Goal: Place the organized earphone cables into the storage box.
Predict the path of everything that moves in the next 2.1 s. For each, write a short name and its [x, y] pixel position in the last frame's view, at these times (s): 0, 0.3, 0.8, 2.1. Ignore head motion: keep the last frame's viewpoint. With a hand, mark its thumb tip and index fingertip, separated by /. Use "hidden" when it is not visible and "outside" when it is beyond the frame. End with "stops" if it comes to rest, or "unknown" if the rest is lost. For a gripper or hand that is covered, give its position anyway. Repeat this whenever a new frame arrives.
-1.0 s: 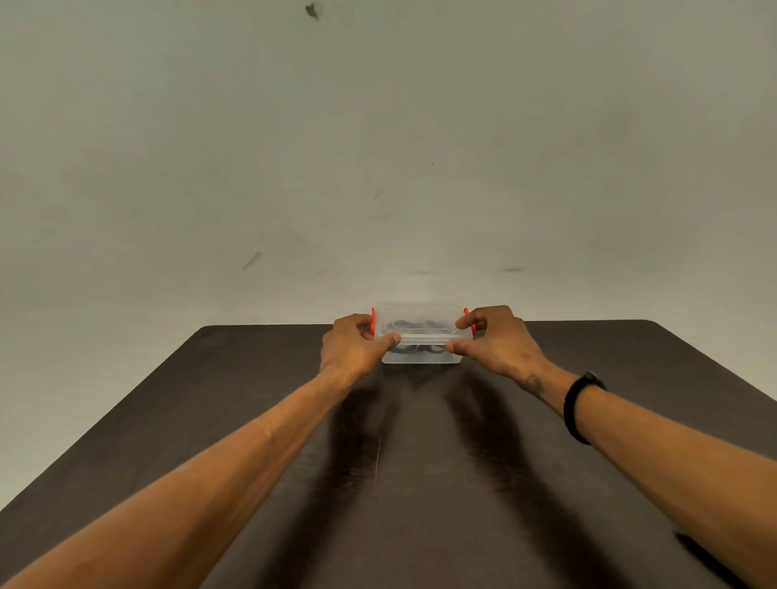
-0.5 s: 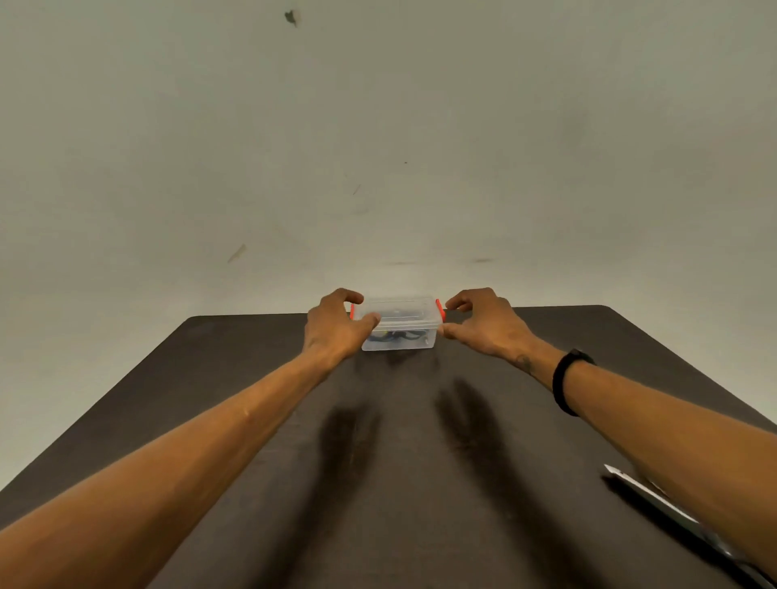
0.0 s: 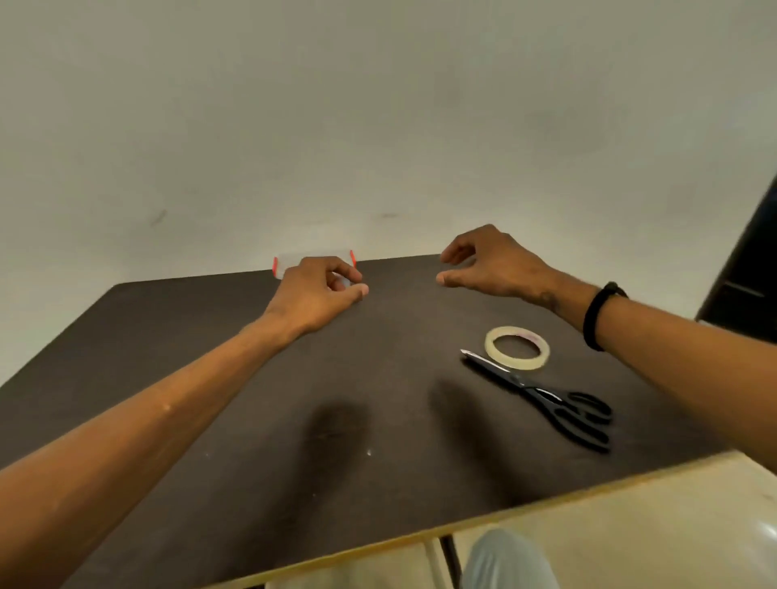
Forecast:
black-handled scissors: [543, 397] [543, 397] [526, 387] [590, 362]
left hand: [365, 287]/[360, 282] [446, 353]/[448, 336] [462, 360]/[475, 350] [483, 355]/[474, 324]
right hand: [437, 278]/[442, 261] [531, 342]/[526, 320] [532, 400]/[543, 377] [582, 356]/[605, 368]

